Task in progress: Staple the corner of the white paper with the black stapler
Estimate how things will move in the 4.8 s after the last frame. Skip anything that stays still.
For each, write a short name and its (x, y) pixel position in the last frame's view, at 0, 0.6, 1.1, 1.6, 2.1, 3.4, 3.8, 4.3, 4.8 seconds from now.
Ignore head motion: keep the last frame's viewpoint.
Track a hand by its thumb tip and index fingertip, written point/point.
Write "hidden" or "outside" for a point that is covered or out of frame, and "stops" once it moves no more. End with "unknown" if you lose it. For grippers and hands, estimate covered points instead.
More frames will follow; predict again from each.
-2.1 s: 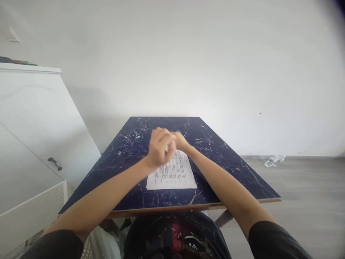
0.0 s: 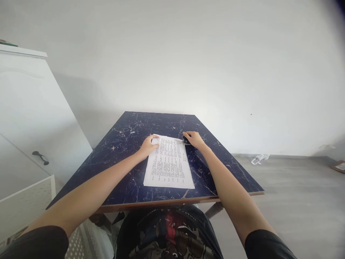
left hand: (157, 145)/(159, 138) (158, 146)/(160, 140) (158, 146)/(160, 140) (158, 146)/(160, 140) (158, 146)/(160, 139) (158, 147)/(159, 141) (158, 147)/(159, 141) (158, 146)/(158, 142) (160, 149)/(162, 148)
right hand: (183, 132)/(184, 139) (182, 132)/(183, 140) (181, 132)/(180, 139) (180, 133)/(180, 139) (180, 133)/(181, 140) (178, 136)/(179, 140) (178, 138)/(180, 142) (182, 133)/(182, 139) (189, 131)/(190, 138)

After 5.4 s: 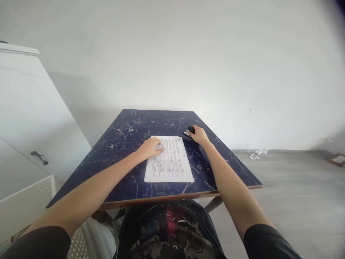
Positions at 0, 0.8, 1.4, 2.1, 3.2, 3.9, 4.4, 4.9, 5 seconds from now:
black stapler: (190, 134) (167, 142) (171, 142) (170, 142) (169, 142) (170, 139) (167, 132) (162, 137) (162, 138)
left hand: (164, 150)/(162, 146) (163, 152)/(161, 141) (163, 152)/(161, 143) (163, 152)/(161, 143) (161, 148)/(162, 142) (158, 137)/(156, 136) (147, 127)/(155, 131) stops
right hand: (189, 133)/(190, 130) (166, 143)/(163, 136) (178, 136)/(173, 137) (176, 137)/(172, 137) (174, 148)/(173, 143) (175, 143)/(174, 139) (172, 134)/(170, 130) (169, 140)/(163, 139) (169, 141)/(163, 140)

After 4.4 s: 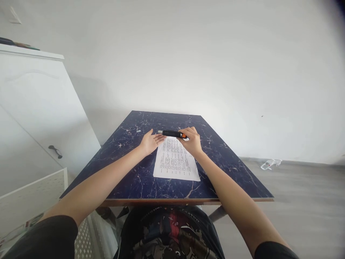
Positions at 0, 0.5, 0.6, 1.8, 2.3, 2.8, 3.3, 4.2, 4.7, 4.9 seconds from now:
black stapler: (174, 135) (168, 139) (168, 140) (174, 138) (173, 144) (171, 144) stops
small strip of staples: (139, 131) (139, 131) (139, 131) (139, 131) (139, 131) (139, 131) (140, 127) (149, 131) (155, 134) (157, 137)
left hand: (154, 128)/(161, 133) (153, 130)/(160, 132) (153, 130)/(160, 132) (154, 127)/(152, 124) (170, 142)/(168, 136) (172, 141)/(166, 137) (144, 127)/(145, 128) (142, 134)/(146, 134) (158, 133)/(156, 133) (161, 140)/(158, 139)
right hand: (179, 136)/(177, 132) (176, 142)/(170, 141) (175, 143)/(169, 142) (177, 141)/(178, 138) (172, 148)/(174, 142) (171, 142)/(169, 142) (203, 138)/(201, 138) (202, 138)/(200, 136) (197, 136)/(195, 134) (192, 137)/(189, 137)

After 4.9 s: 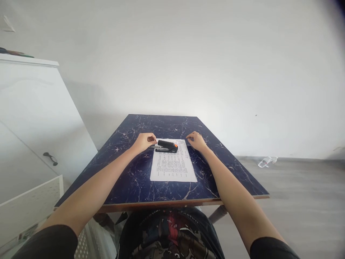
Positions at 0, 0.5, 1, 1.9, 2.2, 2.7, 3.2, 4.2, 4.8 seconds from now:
white printed paper: (172, 160) (172, 160) (172, 160) (172, 160) (172, 160) (172, 160) (178, 162) (210, 161) (214, 161)
black stapler: (167, 147) (167, 147) (167, 147) (167, 147) (168, 146) (167, 146) (170, 148) (203, 147) (203, 148)
left hand: (158, 142)/(155, 141) (157, 148)/(156, 147) (156, 148)/(155, 148) (150, 148)/(152, 145) (153, 148)/(155, 145) (158, 148)/(161, 143) (159, 151)/(161, 144) (158, 147)/(160, 144) (157, 147)/(160, 144)
right hand: (189, 139)/(186, 138) (188, 141)/(185, 141) (187, 141)/(184, 142) (179, 141)/(177, 140) (173, 152)/(170, 145) (173, 153)/(170, 145) (176, 154)/(172, 145) (197, 139)/(198, 134) (162, 150)/(164, 152)

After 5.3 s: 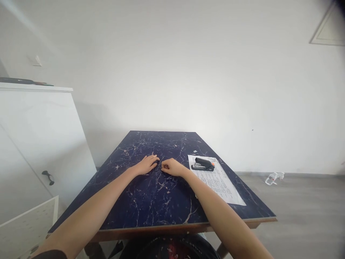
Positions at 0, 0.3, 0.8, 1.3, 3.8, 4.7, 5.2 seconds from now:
white printed paper: (214, 178) (214, 178) (214, 178) (214, 178) (214, 178) (163, 183) (135, 183)
black stapler: (203, 164) (203, 164) (203, 164) (203, 164) (203, 164) (158, 166) (134, 166)
right hand: (163, 170)/(166, 171) (163, 170)/(165, 171) (163, 170)/(166, 171) (163, 170)/(166, 171) (206, 181)/(201, 170) (161, 170)/(162, 167) (147, 158)/(148, 152)

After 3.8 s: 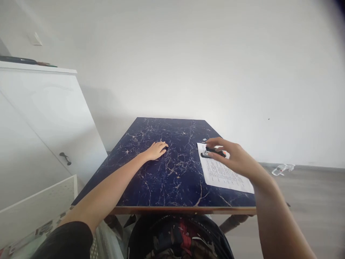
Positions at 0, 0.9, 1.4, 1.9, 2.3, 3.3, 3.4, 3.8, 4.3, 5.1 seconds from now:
white printed paper: (222, 168) (172, 169) (145, 167) (145, 167) (145, 167) (145, 167) (145, 167) (145, 167) (156, 167) (183, 163)
black stapler: (213, 152) (166, 152) (143, 152) (143, 152) (143, 152) (143, 152) (143, 152) (142, 151) (152, 152) (198, 138)
small strip of staples: (204, 140) (204, 140) (204, 140) (203, 140) (180, 138) (147, 139) stops
right hand: (220, 169)/(214, 158) (170, 156)/(171, 154) (156, 144)/(157, 139) (203, 140)/(202, 141) (180, 138)/(181, 137) (171, 138)/(171, 139) (179, 138)/(178, 140) (141, 149)/(144, 144) (151, 157)/(153, 151) (195, 141)/(197, 139)

